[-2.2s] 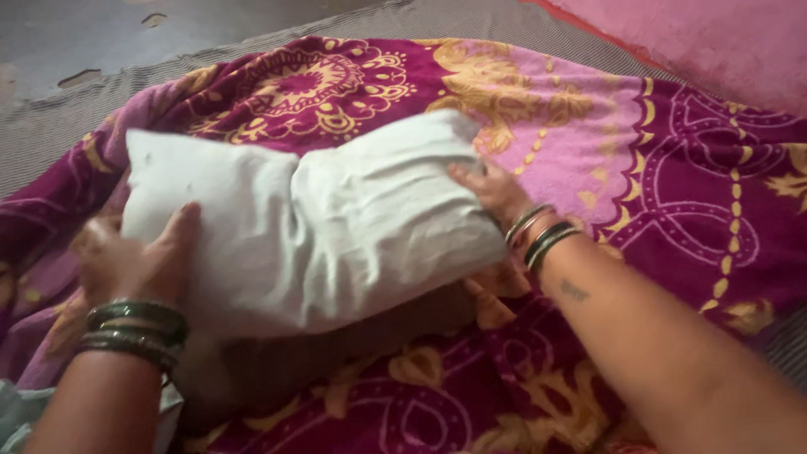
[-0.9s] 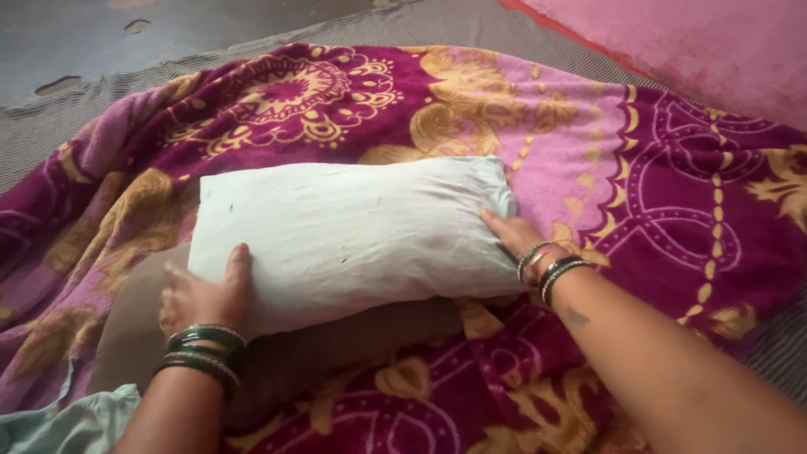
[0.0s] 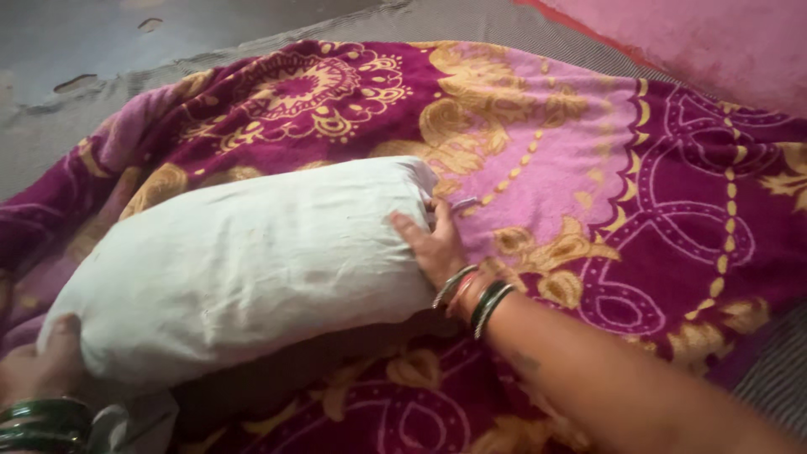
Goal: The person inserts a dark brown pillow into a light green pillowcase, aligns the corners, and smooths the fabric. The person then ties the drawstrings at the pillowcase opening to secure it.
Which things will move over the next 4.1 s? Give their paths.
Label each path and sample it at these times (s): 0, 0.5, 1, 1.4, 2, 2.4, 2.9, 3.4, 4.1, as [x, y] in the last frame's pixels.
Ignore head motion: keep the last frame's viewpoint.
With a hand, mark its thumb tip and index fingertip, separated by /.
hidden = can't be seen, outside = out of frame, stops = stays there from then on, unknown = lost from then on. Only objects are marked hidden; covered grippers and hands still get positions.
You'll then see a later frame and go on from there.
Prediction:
pillow in light green pillowcase: [246, 267] [243, 285] [237, 281] [240, 281] [240, 283] [241, 280] [248, 275] [246, 277] [238, 275]
left hand: [145, 308]/[115, 316] [365, 246]/[355, 212] [438, 272]/[435, 235] [436, 270]/[435, 258] [420, 231]/[425, 209] [449, 239]/[436, 226] [454, 231]/[456, 228] [407, 186]/[427, 197] [378, 193]/[396, 197]
right hand: [402, 212]/[422, 200] [446, 241]/[443, 254] [435, 276]/[427, 266] [479, 210]/[474, 203] [446, 241]/[441, 259] [450, 217]/[434, 221] [470, 218]/[461, 215] [447, 243]/[434, 245] [424, 232]/[412, 232]

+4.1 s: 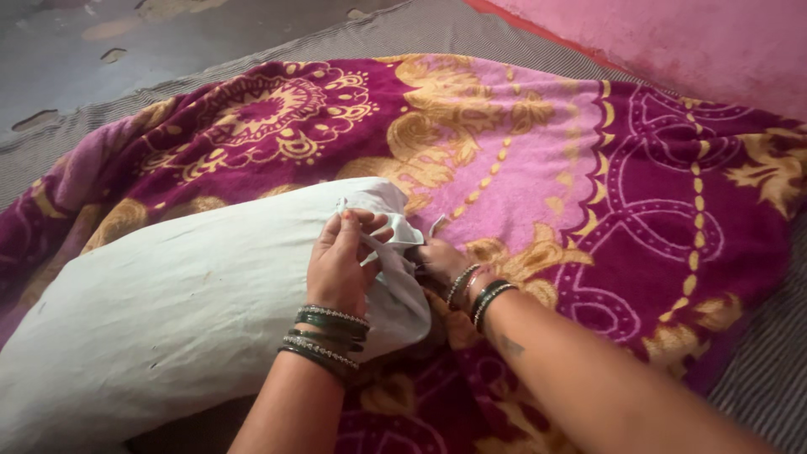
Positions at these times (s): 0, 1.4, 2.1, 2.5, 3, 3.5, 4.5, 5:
left hand: [347, 213]/[366, 216] [453, 234]/[466, 230] [415, 234]/[420, 207] [418, 245]/[433, 228] [394, 225]/[387, 217] [386, 218]/[382, 229] [366, 224]/[369, 215] [350, 244]/[352, 236]
right hand: [401, 247]/[389, 247] [445, 152]/[434, 154] [436, 206]/[423, 208] [420, 217]/[408, 219] [410, 240]/[393, 238] [399, 223]/[389, 212] [452, 235]/[448, 242] [455, 253]/[457, 264]

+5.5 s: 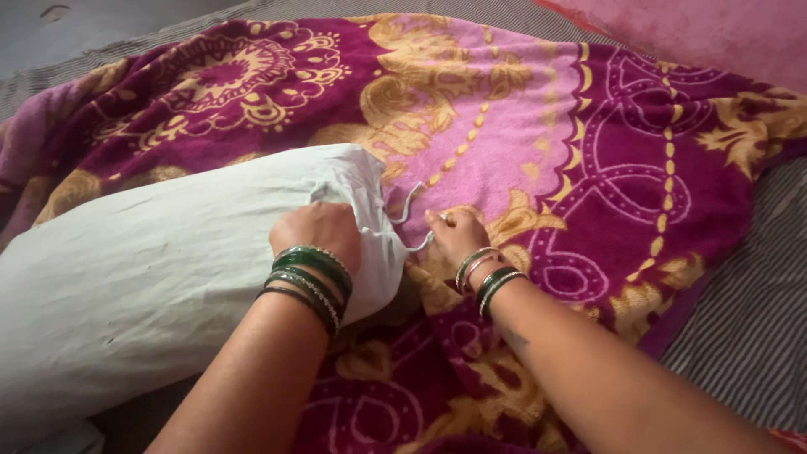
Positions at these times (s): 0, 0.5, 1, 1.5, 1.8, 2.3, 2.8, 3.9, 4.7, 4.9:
pillow in light green pillowcase: [192, 277] [188, 271] [204, 253] [205, 259] [202, 259] [199, 260] [199, 263] stops
left hand: [342, 229]/[338, 230] [387, 206]/[378, 210] [383, 167]/[383, 192] [392, 188]/[394, 193] [390, 189]/[392, 189] [386, 200]/[371, 179] [385, 199]/[376, 195] [380, 205]/[374, 197] [377, 202]/[369, 198] [375, 195]/[367, 192]
right hand: [428, 215]/[442, 231] [407, 251]/[401, 256] [427, 167]/[409, 182] [414, 174]/[398, 184] [405, 190]/[386, 188] [402, 197]/[399, 189] [402, 191]/[389, 196] [388, 190]/[381, 190] [383, 209]/[377, 211] [382, 212]/[374, 213]

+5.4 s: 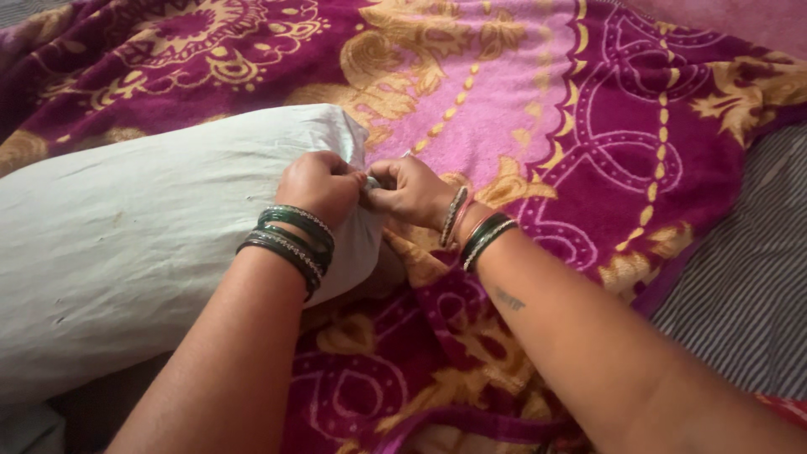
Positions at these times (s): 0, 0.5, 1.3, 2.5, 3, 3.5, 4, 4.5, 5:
pillow in light green pillowcase: [171, 248] [173, 253] [178, 251] [167, 255] [162, 242] [161, 241] [119, 240] [123, 297] [119, 301]
left hand: [360, 175]/[349, 179] [348, 171]/[351, 177] [354, 171]/[347, 177] [310, 184]/[307, 185] [141, 177]/[90, 181] [113, 161]/[99, 178] outside [187, 178]/[185, 174] [285, 210]/[289, 201]
right hand: [361, 194]/[355, 192] [367, 185]/[363, 175] [381, 185]/[378, 178] [379, 221]/[372, 215] [328, 158]/[317, 173] [325, 182]/[328, 174] [284, 197]/[273, 190] [315, 206]/[312, 208] [310, 227]/[306, 206]

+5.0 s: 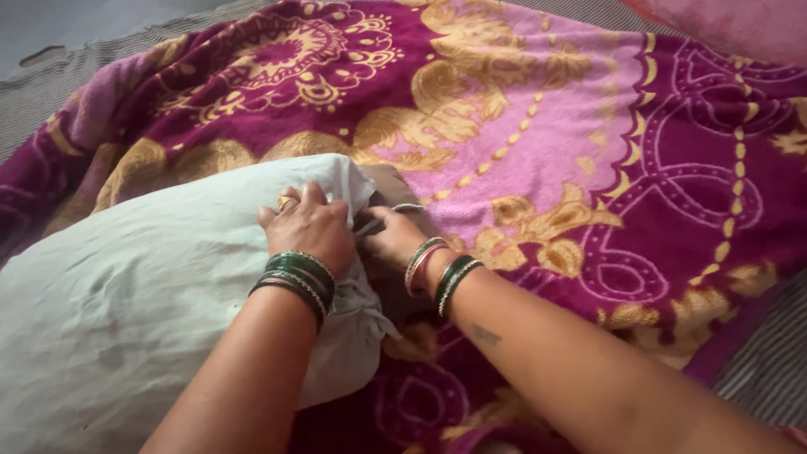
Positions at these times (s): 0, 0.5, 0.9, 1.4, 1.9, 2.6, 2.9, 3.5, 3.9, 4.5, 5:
left hand: [338, 226]/[340, 217] [316, 198]/[312, 195] [338, 211]/[323, 164] [298, 175]/[310, 179] [284, 176]/[308, 186] [284, 183]/[308, 193] [275, 183]/[299, 194] [282, 184]/[304, 196] [282, 186]/[304, 195] [299, 196]/[318, 202] [338, 195]/[352, 192]
right hand: [358, 242]/[354, 221] [360, 210]/[358, 205] [343, 184]/[329, 170] [350, 162]/[340, 142] [358, 224]/[364, 201] [355, 206]/[359, 180] [371, 187]/[362, 192] [353, 228]/[346, 232] [380, 203]/[367, 182] [399, 211]/[390, 207] [407, 190]/[389, 189]

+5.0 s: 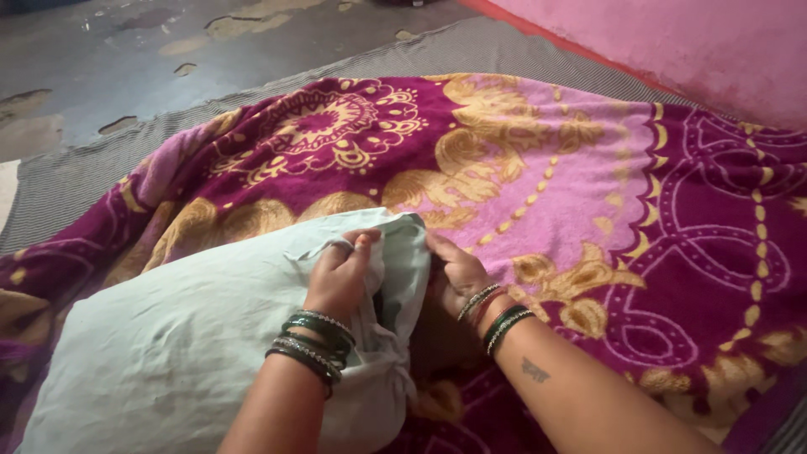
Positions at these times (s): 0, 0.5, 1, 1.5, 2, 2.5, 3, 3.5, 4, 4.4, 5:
left hand: [366, 239]/[379, 237] [362, 266]/[354, 261] [351, 266]/[355, 259] [377, 272]/[379, 258] [369, 265]/[378, 245] [368, 261]/[375, 238] [370, 260]/[377, 241] [371, 255]/[379, 237] [370, 256]/[380, 241] [371, 247]/[379, 245] [404, 226]/[405, 216]
right hand: [429, 236]/[412, 234] [407, 257]/[396, 246] [382, 286]/[367, 284] [391, 241]/[384, 239] [392, 255]/[402, 245] [415, 278]/[421, 243] [407, 264]/[413, 257] [412, 276]/[401, 252] [415, 264]/[404, 226] [390, 255]/[391, 251] [437, 205]/[421, 207]

